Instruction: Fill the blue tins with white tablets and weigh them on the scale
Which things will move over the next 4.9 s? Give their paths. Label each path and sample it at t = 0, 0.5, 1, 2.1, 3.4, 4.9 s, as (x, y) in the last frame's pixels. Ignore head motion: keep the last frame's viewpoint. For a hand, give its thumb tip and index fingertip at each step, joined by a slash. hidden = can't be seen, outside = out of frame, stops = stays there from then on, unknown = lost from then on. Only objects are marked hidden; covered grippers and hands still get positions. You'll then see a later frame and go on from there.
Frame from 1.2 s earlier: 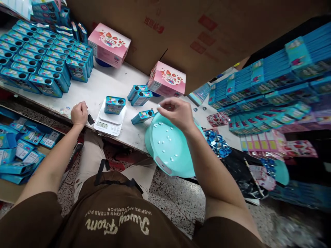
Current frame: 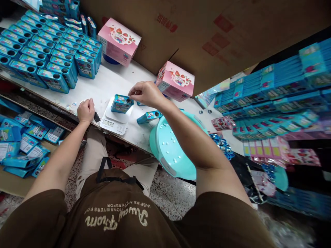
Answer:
left hand: (91, 100)/(92, 107) (91, 98)/(93, 106) (106, 91)/(99, 79) (114, 85)/(111, 74) (109, 94)/(102, 82) unknown
right hand: (128, 98)/(128, 97) (173, 112)/(171, 117) (180, 159)/(176, 161) (180, 157)/(174, 157) (183, 159)/(175, 160) (163, 152)/(162, 146)

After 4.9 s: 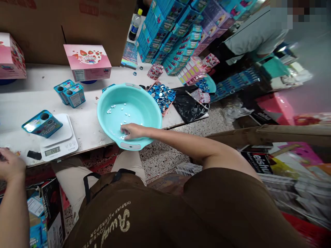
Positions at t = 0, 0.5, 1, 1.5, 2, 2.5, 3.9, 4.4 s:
right hand: (127, 139)/(123, 135) (119, 126)/(118, 128) (127, 139)/(124, 138) (128, 120)/(126, 118) (125, 132)/(124, 130) (140, 118)/(137, 114) (105, 115)/(107, 113) (104, 111)/(110, 118)

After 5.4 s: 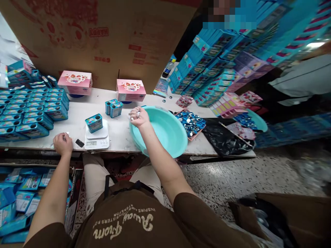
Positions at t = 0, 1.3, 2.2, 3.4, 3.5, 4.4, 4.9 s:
handful of white tablets: (137, 114) (99, 112) hidden hidden hidden hidden hidden
right hand: (134, 108)/(139, 112) (98, 103)/(96, 108) (97, 100)/(94, 110) (96, 119)/(94, 120) (98, 118)/(95, 117) (152, 126)/(150, 125) (156, 137)/(155, 137)

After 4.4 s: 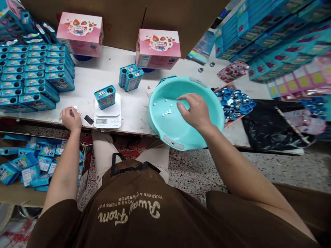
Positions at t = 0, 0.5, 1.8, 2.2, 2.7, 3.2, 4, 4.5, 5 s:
blue tin: (105, 97) (105, 97) (182, 85) (156, 95) (119, 109) (102, 100) stops
left hand: (73, 109)/(75, 111) (74, 106)/(74, 106) (182, 95)/(183, 79) (159, 99)/(147, 89) (122, 113)/(111, 105) (106, 104)/(97, 97) (72, 114)/(75, 114) (76, 112)/(78, 112) (100, 110)/(86, 100)
right hand: (177, 103)/(175, 102) (180, 119)/(178, 118) (204, 135)/(195, 137) (200, 138)/(193, 139) (195, 137)/(188, 137) (196, 144)/(188, 143) (198, 140)/(189, 139) (196, 139)/(187, 138) (194, 136)/(185, 136)

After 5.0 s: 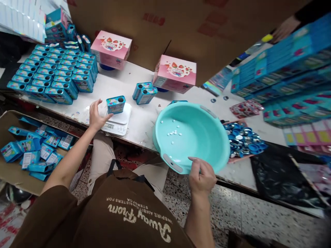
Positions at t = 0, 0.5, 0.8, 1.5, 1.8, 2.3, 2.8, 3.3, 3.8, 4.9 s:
blue tin: (116, 105) (161, 94) (183, 107) (110, 97) (115, 101) (117, 102) (117, 102) (117, 102) (118, 103) (83, 86)
left hand: (111, 113)/(101, 101) (162, 103)/(163, 86) (183, 113)/(190, 101) (117, 102)/(106, 92) (120, 106)/(112, 98) (84, 106)/(84, 106) (88, 109)/(90, 110) (89, 108)/(90, 109) (120, 107)/(120, 96) (126, 99)/(128, 89)
right hand: (195, 160)/(187, 158) (199, 156)/(189, 155) (202, 156)/(193, 156) (195, 159)/(185, 159) (194, 160)/(184, 159) (194, 162)/(183, 161) (195, 162)/(183, 161) (194, 163)/(183, 161) (191, 162)/(183, 160) (193, 159)/(184, 158)

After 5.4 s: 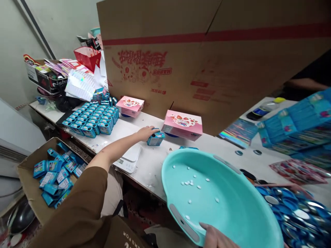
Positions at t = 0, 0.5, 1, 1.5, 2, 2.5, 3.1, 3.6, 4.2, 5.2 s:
blue tin: (154, 132) (145, 135) (139, 126) (132, 140) (130, 139) (131, 140) (131, 142) (131, 142) (177, 155) (190, 155)
left hand: (148, 136)/(159, 130) (146, 139)/(144, 129) (137, 128)/(139, 123) (132, 143)/(132, 136) (130, 141)/(130, 134) (131, 144)/(129, 131) (106, 143)/(107, 147) (121, 145)/(117, 137) (172, 158)/(179, 152) (196, 169)/(189, 153)

